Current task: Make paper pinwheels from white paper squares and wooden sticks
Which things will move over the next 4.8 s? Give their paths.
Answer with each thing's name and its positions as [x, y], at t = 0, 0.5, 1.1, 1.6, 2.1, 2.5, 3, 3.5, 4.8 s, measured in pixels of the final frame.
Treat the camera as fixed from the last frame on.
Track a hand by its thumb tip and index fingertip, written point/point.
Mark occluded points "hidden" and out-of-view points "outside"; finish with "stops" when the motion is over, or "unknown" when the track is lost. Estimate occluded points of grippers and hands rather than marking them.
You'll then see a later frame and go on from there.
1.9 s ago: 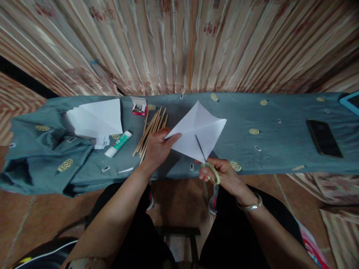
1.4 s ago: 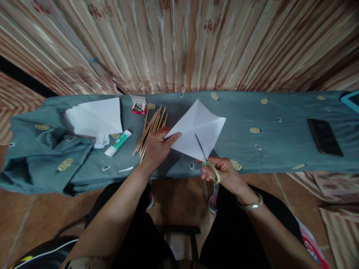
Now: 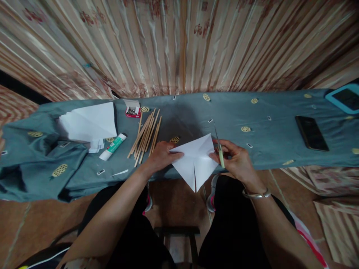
creased white paper square: [195, 158] [201, 128] [187, 123] [171, 114] [177, 117] [177, 117] [177, 117] [178, 117] [179, 120]
scissors with pale green handles: [219, 149] [227, 134] [213, 141] [195, 167] [192, 164] stops
left hand: [183, 154]/[179, 157] [208, 168]/[201, 142] [188, 138]/[182, 130] [177, 127]/[170, 119] [181, 130]/[175, 124] [182, 131]/[176, 123] [181, 131]/[175, 122] [183, 131]/[176, 123] [183, 134]/[177, 129]
right hand: [210, 156]/[212, 143] [212, 139]/[218, 133] [202, 144]/[203, 142] [188, 173]/[185, 169] [185, 169]/[183, 167] stops

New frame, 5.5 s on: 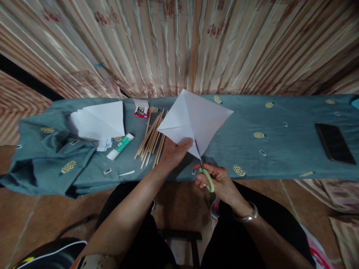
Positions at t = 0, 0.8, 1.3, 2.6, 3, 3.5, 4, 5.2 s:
creased white paper square: [192, 123] [193, 125] [195, 128] [197, 130] [197, 130] [196, 131] [181, 122] [217, 146]
scissors with pale green handles: [203, 169] [203, 167] [204, 167] [206, 166] [207, 166] [207, 166] [215, 177] [252, 136]
left hand: [194, 139]/[189, 134] [195, 141]/[191, 135] [196, 143]/[192, 139] [199, 147]/[194, 144] [198, 148]/[194, 143] [199, 149]/[194, 144] [184, 138]/[179, 131] [205, 164]/[198, 166]
right hand: [194, 176]/[193, 171] [194, 175]/[194, 170] [196, 174]/[194, 169] [197, 174]/[194, 173] [198, 172]/[196, 174] [197, 173]/[198, 173] [216, 188]/[206, 184] [231, 144]/[236, 139]

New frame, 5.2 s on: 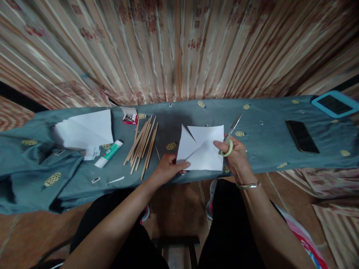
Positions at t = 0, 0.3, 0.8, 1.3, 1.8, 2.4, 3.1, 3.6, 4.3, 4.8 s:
creased white paper square: [201, 146] [202, 146] [202, 146] [202, 145] [204, 137] [177, 132] [172, 124] [175, 127] stops
scissors with pale green handles: [229, 135] [230, 136] [230, 136] [230, 135] [232, 136] [209, 148] [194, 167] stops
left hand: [191, 164]/[185, 167] [189, 160]/[186, 167] [183, 162]/[184, 171] [181, 163]/[181, 173] [192, 168]/[189, 159] [168, 135]/[168, 135] [160, 129]/[162, 125] [162, 132]/[165, 128] stops
right hand: [212, 143]/[218, 138] [214, 143]/[219, 139] [214, 142]/[219, 138] [214, 142]/[220, 138] [216, 138]/[221, 137] [206, 148]/[198, 151] [190, 175]/[184, 174] stops

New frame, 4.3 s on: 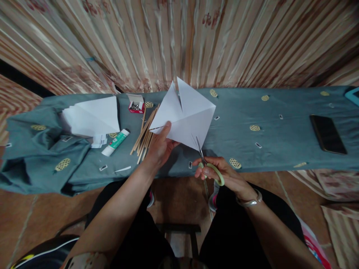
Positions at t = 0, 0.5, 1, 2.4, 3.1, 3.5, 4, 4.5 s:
creased white paper square: [185, 117] [185, 117] [184, 117] [181, 115] [186, 118] [186, 119] [189, 122] [190, 123]
left hand: [170, 122]/[173, 119] [172, 121]/[173, 118] [170, 122]/[173, 117] [168, 120]/[169, 114] [174, 123]/[175, 119] [174, 123]/[175, 121] [177, 126]/[177, 126] [178, 126]/[178, 126]

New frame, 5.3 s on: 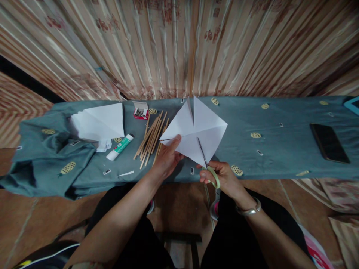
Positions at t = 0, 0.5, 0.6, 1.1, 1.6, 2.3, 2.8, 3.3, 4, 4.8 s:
creased white paper square: [195, 132] [196, 133] [196, 133] [194, 132] [186, 132] [208, 139] [198, 132] [185, 124] [180, 117] [183, 120]
scissors with pale green handles: [207, 166] [207, 166] [207, 166] [206, 166] [240, 156] [240, 140] [224, 138] [215, 146] [194, 164] [194, 164]
left hand: [183, 135]/[184, 134] [184, 136]/[184, 135] [183, 136]/[184, 135] [182, 134]/[182, 133] [173, 131]/[172, 125] [182, 133]/[195, 139] [205, 150]/[198, 143] [188, 137]/[183, 130] [187, 130]/[179, 117] [189, 133]/[182, 120]
right hand: [198, 173]/[196, 173] [198, 172]/[196, 173] [198, 172]/[196, 173] [198, 174]/[196, 174] [231, 165]/[223, 160] [221, 145]/[225, 141] [207, 142]/[212, 140] [204, 149]/[202, 149] [186, 171]/[182, 171] [186, 170]/[183, 169]

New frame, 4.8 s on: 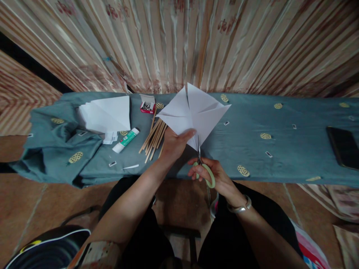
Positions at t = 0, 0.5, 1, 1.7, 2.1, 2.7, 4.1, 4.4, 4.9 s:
creased white paper square: [191, 115] [191, 114] [190, 114] [189, 115] [187, 116] [192, 120] [194, 123] stops
left hand: [197, 129]/[190, 116] [196, 129]/[190, 117] [196, 129]/[188, 118] [195, 129]/[187, 120] [190, 131]/[182, 122] [194, 135]/[188, 128] [197, 138]/[190, 132] stops

